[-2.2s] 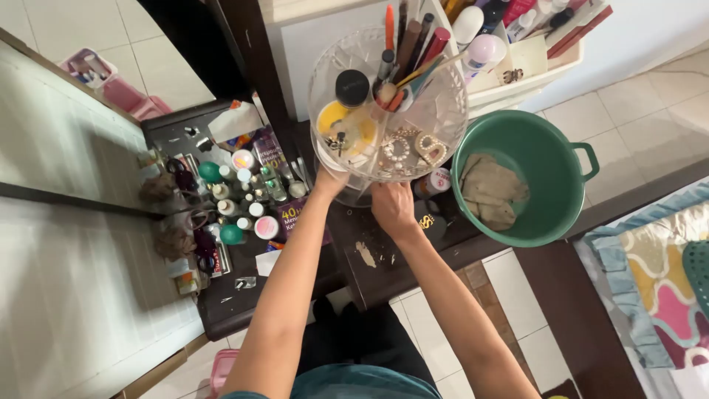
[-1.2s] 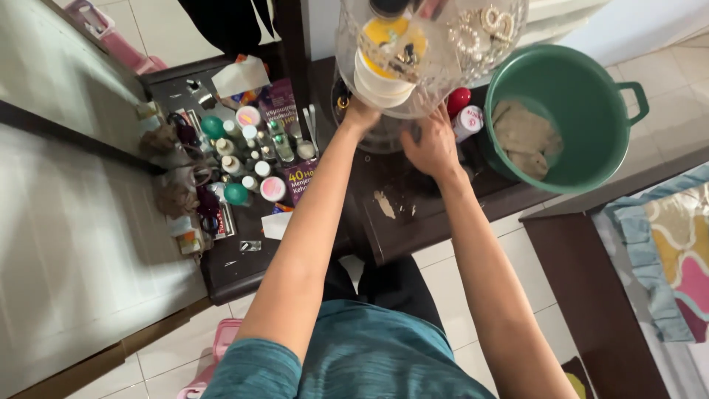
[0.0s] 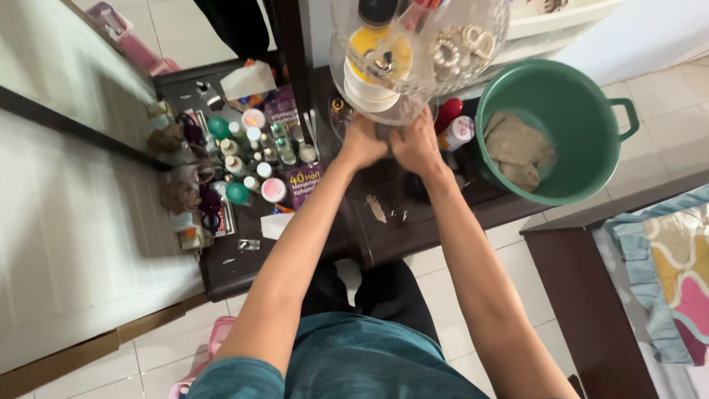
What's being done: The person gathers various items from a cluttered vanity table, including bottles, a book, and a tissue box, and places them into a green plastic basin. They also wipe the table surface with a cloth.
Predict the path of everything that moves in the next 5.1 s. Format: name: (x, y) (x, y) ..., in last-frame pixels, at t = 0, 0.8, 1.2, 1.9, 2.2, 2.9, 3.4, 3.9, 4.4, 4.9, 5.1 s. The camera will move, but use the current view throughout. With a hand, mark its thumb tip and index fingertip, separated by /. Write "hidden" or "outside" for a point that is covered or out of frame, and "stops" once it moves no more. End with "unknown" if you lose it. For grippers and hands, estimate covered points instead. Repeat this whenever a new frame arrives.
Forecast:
clear rotating cosmetics organizer: (408, 58) (402, 35) (395, 38) (392, 42) (395, 37) (400, 41) (394, 41) (395, 39) (410, 29) (406, 40) (404, 39)
left hand: (392, 139)/(390, 108) (388, 118)/(384, 108) (388, 118)/(386, 109) (384, 117)/(384, 111) (383, 118)/(384, 110) (385, 116)/(388, 107) (381, 119)/(382, 112) (382, 120)/(383, 108) (381, 122)/(385, 102) (378, 126)/(380, 110) (378, 128)/(384, 110)
right hand: (395, 131)/(392, 100) (396, 118)/(389, 118) (391, 120)/(385, 116) (391, 117)/(385, 111) (430, 123)/(411, 104) (423, 111)/(414, 98) (412, 111)/(403, 113) (413, 110)/(405, 114) (384, 131)/(399, 90) (386, 126)/(387, 104) (384, 127)/(382, 102)

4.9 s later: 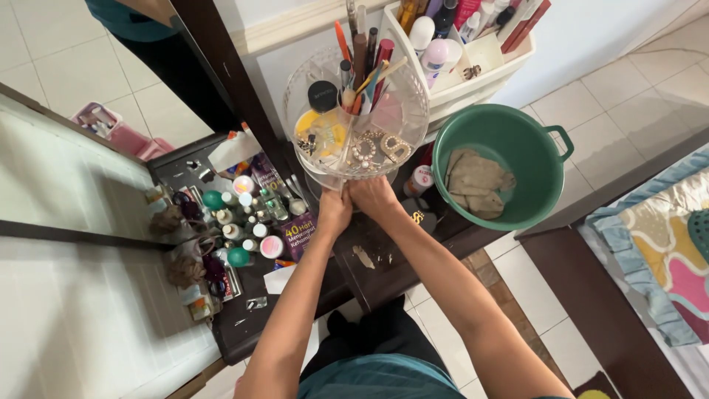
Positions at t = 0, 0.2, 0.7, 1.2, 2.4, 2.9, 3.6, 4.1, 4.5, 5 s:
clear rotating cosmetics organizer: (356, 113) (354, 113) (357, 114) (359, 114) (358, 117) (363, 118) (357, 116) (355, 117) (364, 133) (364, 133)
left hand: (346, 186)/(346, 172) (346, 189)/(349, 172) (344, 194)/(350, 173) (343, 195)/(346, 174) (346, 195)/(345, 173) (333, 202)/(342, 185) (358, 164)/(353, 145) (357, 168)/(350, 148) (335, 218)/(335, 221) (341, 219)/(339, 220)
right hand: (353, 185)/(350, 166) (352, 186)/(346, 166) (347, 187)/(338, 164) (345, 184)/(335, 163) (366, 183)/(365, 178) (371, 216)/(365, 201) (345, 204)/(356, 187) (358, 194)/(362, 194) (369, 218)/(371, 207) (374, 242)/(381, 235)

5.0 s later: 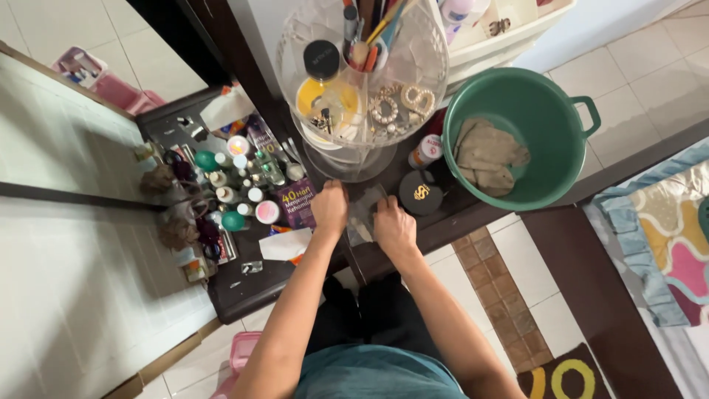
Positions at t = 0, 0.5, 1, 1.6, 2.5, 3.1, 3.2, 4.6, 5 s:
clear plastic wrapper: (363, 216) (380, 234) (308, 315) outside hidden hidden hidden hidden hidden
left hand: (341, 190)/(340, 190) (363, 219)/(362, 215) (309, 301)/(308, 300) outside (268, 391)/(277, 382) (358, 275)/(335, 252) (376, 263)/(356, 237) (349, 158)/(346, 156) (286, 212)/(281, 204)
right hand: (375, 217)/(383, 210) (389, 220)/(387, 198) (317, 273)/(310, 265) (243, 396)/(238, 387) (258, 359)/(279, 367) (410, 244)/(427, 227) (430, 232)/(449, 215) (392, 229)/(402, 241) (316, 256)/(314, 233)

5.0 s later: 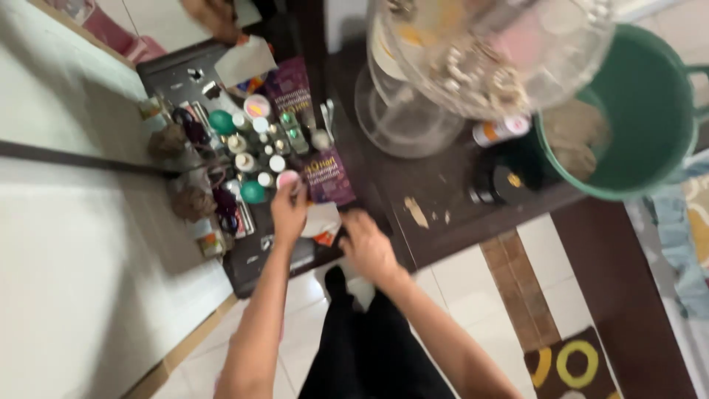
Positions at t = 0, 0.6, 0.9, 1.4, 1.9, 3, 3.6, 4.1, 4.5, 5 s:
beige cloth: (576, 136) (576, 136) (576, 136) (573, 134) (456, 165) (421, 151) (488, 164) (444, 202) (427, 198) (445, 196)
clear rotating cosmetics organizer: (460, 64) (460, 64) (460, 64) (460, 64) (467, 41) (474, 43) (477, 47) (486, 65) stops
left hand: (303, 187)/(297, 177) (299, 214)/(294, 212) (304, 213)/(285, 195) (415, 140)/(400, 111) (400, 134)/(398, 131) (402, 130)/(401, 124) (401, 128)/(402, 121) (391, 161)/(374, 131) (320, 249)/(310, 237) (275, 234)/(286, 247)
right hand: (343, 241)/(341, 215) (330, 243)/(327, 231) (403, 222)/(396, 227) (581, 128)/(581, 109) (454, 157)/(459, 133) (427, 157)/(421, 145) (434, 157)/(432, 159) (456, 188)/(452, 182) (434, 204)/(436, 185) (284, 191)/(278, 181)

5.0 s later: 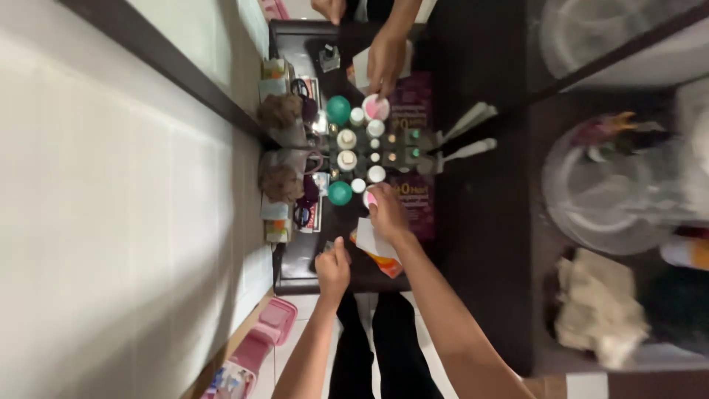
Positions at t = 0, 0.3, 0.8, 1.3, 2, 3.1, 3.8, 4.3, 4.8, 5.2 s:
pink jar with white rim: (371, 198) (371, 198) (371, 198) (371, 198) (377, 199) (615, 250) (620, 232) (622, 220) stops
yellow-green bottle with white cap: (358, 185) (361, 170) (464, 237) (619, 249) (449, 234) hidden hidden outside stops
left hand: (340, 242)/(344, 258) (344, 223)/(321, 196) (439, 251)/(435, 216) (559, 266)/(567, 229) (379, 217)/(369, 191) (623, 277)/(644, 222) (585, 275)/(620, 254) (360, 261)/(355, 236) (341, 209)/(332, 187) (348, 207)/(335, 177)
right hand: (371, 203)/(369, 190) (361, 178)/(360, 165) (477, 256)/(502, 224) (613, 245)/(628, 245) (436, 238)/(463, 224) outside (651, 271)/(690, 261) (387, 206)/(388, 200) (373, 175)/(379, 157) (366, 182)/(383, 173)

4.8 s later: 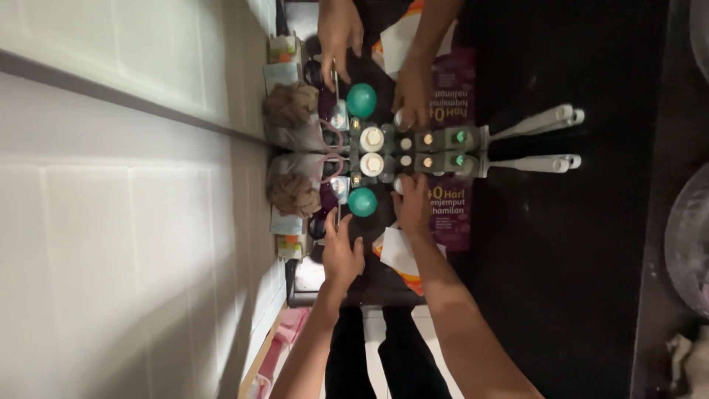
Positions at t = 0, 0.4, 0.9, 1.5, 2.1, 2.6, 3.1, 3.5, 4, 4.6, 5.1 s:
orange tissue pack: (399, 257) (399, 257) (399, 257) (399, 257) (395, 248) (452, 235) (465, 244) stops
small bottle with white cap: (401, 185) (402, 198) (403, 204) (394, 196) (400, 202) stops
glass perfume bottle with black cap: (349, 272) (349, 272) (349, 272) (349, 272) (349, 272) (355, 260) (366, 274) (430, 338) outside outside outside
bottle with round teal cap: (362, 202) (359, 215) (359, 225) (357, 219) (357, 219) (357, 219) (357, 219) (357, 219) (357, 219) (357, 219) hidden
left hand: (359, 240)/(348, 215) (365, 237)/(352, 204) (371, 239)/(348, 210) (346, 238)/(330, 216) (338, 277)/(340, 250) (344, 277)/(345, 248) (362, 280)/(359, 263) (413, 330)/(415, 303) outside outside outside
right hand: (393, 193)/(400, 175) (383, 199)/(403, 190) (398, 212)/(422, 191) (390, 202)/(402, 180) (387, 278)/(402, 229) (456, 246)/(473, 232) (369, 281)/(368, 264) (424, 344)/(436, 319) outside outside outside

